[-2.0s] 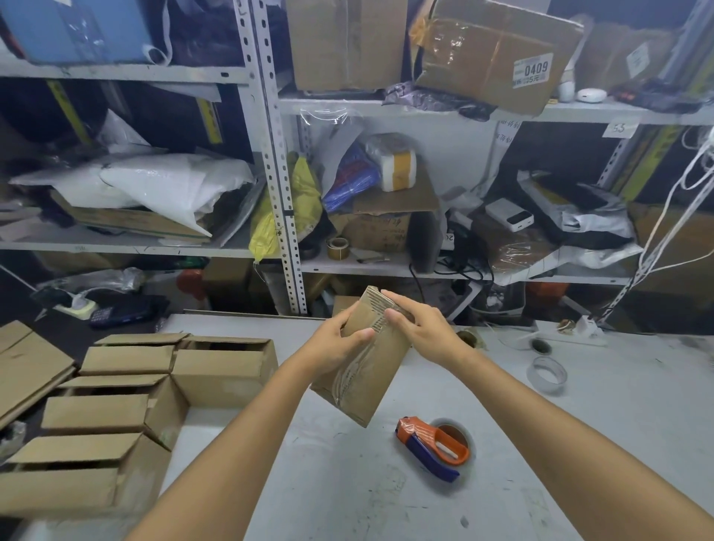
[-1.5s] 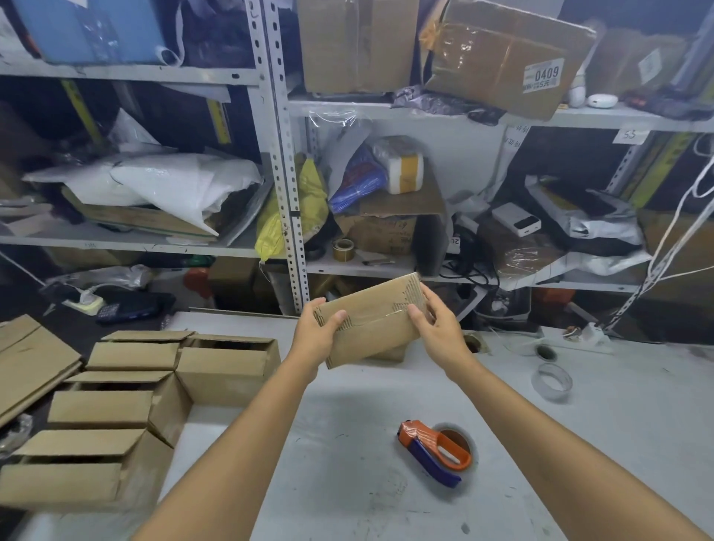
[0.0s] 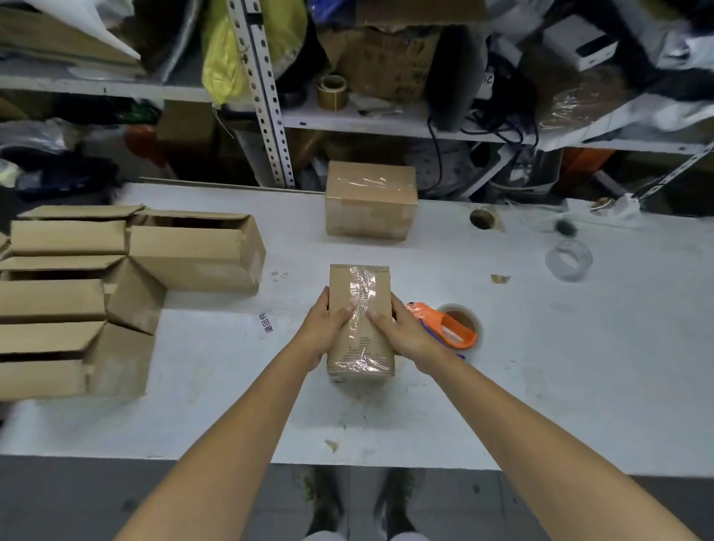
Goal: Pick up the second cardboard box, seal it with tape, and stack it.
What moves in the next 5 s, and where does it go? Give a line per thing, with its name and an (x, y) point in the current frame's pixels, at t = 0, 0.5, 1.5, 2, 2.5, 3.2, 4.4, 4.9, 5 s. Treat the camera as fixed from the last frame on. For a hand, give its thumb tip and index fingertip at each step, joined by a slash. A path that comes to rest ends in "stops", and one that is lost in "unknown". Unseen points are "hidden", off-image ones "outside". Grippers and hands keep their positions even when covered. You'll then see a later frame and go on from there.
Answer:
orange and blue tape dispenser: (444, 328) (438, 326) (430, 252) (463, 254) (449, 265) (431, 269) (417, 283) (433, 314) (434, 316)
left hand: (355, 306)/(351, 292) (350, 305)/(330, 282) (361, 232)/(365, 233) (285, 247)/(287, 247) (303, 271)/(308, 270) (335, 253)/(335, 284) (343, 270)/(344, 274) stops
right hand: (368, 306)/(370, 296) (430, 338)/(435, 302) (405, 259)/(397, 217) (442, 263)/(437, 235) (431, 274)/(433, 252) (414, 279)/(416, 257) (408, 289)/(413, 268) (424, 331)/(425, 296) (422, 322)/(423, 293)

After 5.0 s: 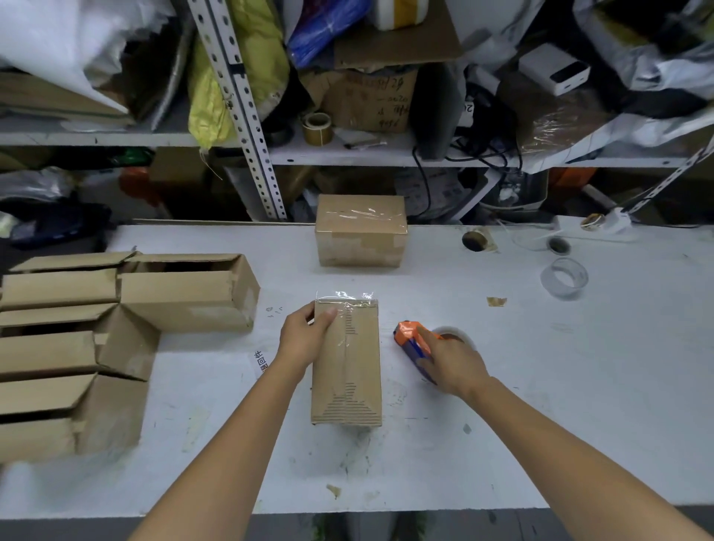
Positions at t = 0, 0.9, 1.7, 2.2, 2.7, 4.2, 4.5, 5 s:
small brown cardboard box: (347, 361) (353, 259) (346, 257) (344, 244) (356, 238) (367, 256) (354, 277) (372, 262)
left hand: (331, 306)/(339, 308) (346, 181)/(299, 158) (345, 193)/(331, 177) (337, 205)/(315, 170) (354, 188)/(302, 148) (381, 222)/(332, 179) (367, 228)/(331, 191) (321, 246)/(283, 222)
right hand: (419, 352)/(418, 322) (376, 190)/(384, 157) (373, 201)/(363, 180) (373, 195)/(389, 165) (386, 189)/(380, 172) (402, 197)/(397, 188) (384, 204)/(410, 159) (427, 222)/(429, 207)

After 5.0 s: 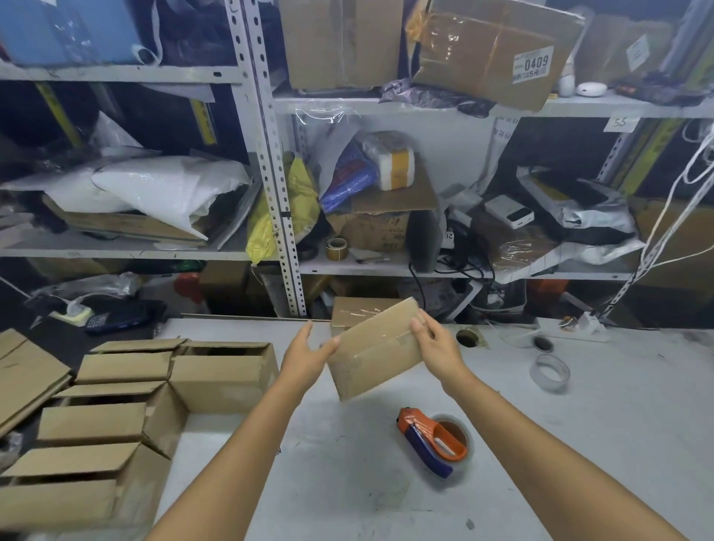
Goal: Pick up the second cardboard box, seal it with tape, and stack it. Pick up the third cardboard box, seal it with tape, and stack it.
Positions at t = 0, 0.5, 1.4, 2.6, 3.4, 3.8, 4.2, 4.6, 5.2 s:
small brown cardboard box: (376, 349) (367, 361) (368, 355) stops
small brown cardboard box: (80, 487) (80, 487) (80, 487) (80, 487) (122, 475) (147, 472) (256, 448) (357, 447) (361, 448)
left hand: (338, 334)/(311, 316) (336, 344)/(336, 339) (344, 334)/(330, 327) (164, 434)/(163, 420) (16, 467)/(9, 462) (49, 477)/(52, 478) (190, 441)/(193, 438) (319, 434)/(312, 424) (329, 435)/(315, 425)
right hand: (415, 318)/(418, 307) (399, 342)/(403, 335) (394, 336)/(400, 332) (260, 403)/(272, 386) (103, 458)/(134, 462) (130, 458)/(142, 459) (269, 441)/(276, 432) (392, 435)/(390, 431) (421, 442)/(428, 422)

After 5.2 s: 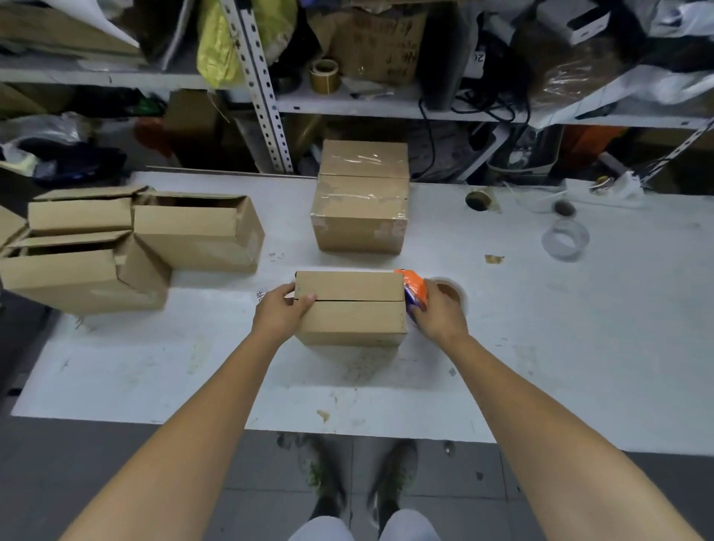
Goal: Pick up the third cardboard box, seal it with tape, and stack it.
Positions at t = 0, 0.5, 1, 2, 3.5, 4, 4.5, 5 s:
orange and blue tape dispenser: (424, 291) (436, 276) (359, 279) (353, 284) (338, 292) (337, 290) (345, 291) (344, 292)
left hand: (313, 292)/(299, 283) (313, 290)/(298, 282) (311, 292)/(299, 283) (302, 280)/(309, 288) (289, 303)/(289, 302) (292, 293)/(297, 290) (297, 294)/(297, 290) (302, 291)/(301, 285)
right hand: (411, 302)/(422, 284) (430, 275)/(440, 244) (333, 285)/(333, 260) (326, 295)/(324, 266) (302, 303)/(317, 274) (302, 302)/(316, 275) (312, 301)/(329, 274) (313, 301)/(326, 273)

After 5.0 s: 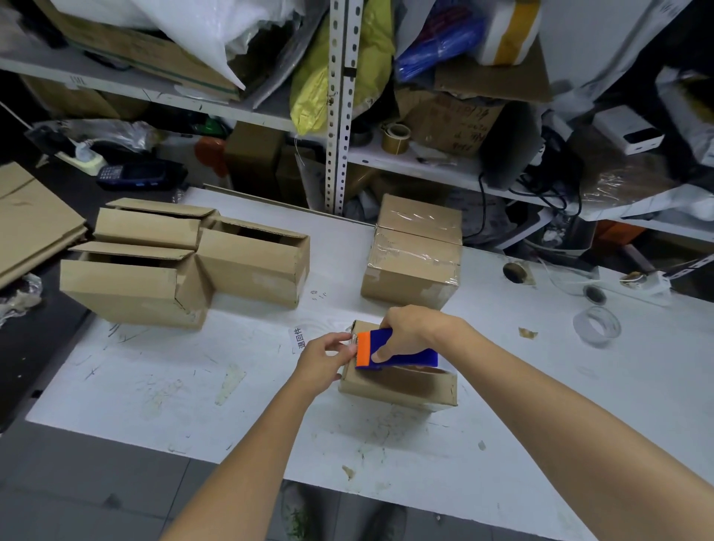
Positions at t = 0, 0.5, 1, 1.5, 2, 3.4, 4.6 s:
orange and blue tape dispenser: (395, 349) (451, 362) (453, 363) (499, 376) (503, 379) (473, 364) (470, 324)
left hand: (356, 342)/(351, 334) (356, 342)/(353, 334) (377, 348)/(381, 324) (383, 350)/(386, 324) (434, 356)/(428, 327) (387, 348)/(373, 343) (375, 292)/(381, 302)
right hand: (375, 359)/(384, 329) (427, 370)/(431, 343) (429, 364)/(417, 332) (475, 378)/(463, 346) (482, 378)/(470, 346) (450, 359)/(446, 326) (445, 326)/(432, 287)

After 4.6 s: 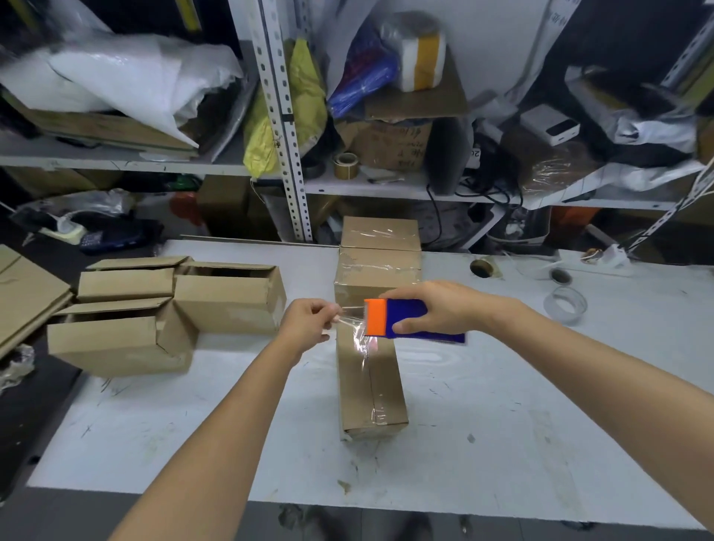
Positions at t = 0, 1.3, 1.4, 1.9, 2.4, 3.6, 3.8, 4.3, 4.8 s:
orange and blue tape dispenser: (411, 319) (426, 320) (424, 323) (419, 336) (419, 342) (431, 393) stops
small brown cardboard box: (370, 379) (358, 370) (354, 370) (353, 371) (354, 371) (361, 337) (360, 319) (360, 293) (352, 290)
left hand: (335, 306)/(342, 314) (344, 322)/(343, 323) (345, 323)/(340, 323) (344, 324)/(344, 325) (343, 324)/(344, 326) (347, 287)/(330, 264) (351, 258)/(323, 241) (370, 258)/(333, 223) (343, 242)/(322, 221)
right hand: (394, 325)/(381, 292) (406, 326)/(400, 303) (407, 327)/(400, 304) (403, 338)/(398, 316) (410, 341)/(410, 316) (376, 270)/(380, 264) (378, 262)/(387, 234) (393, 244)/(396, 228) (375, 255)/(379, 223)

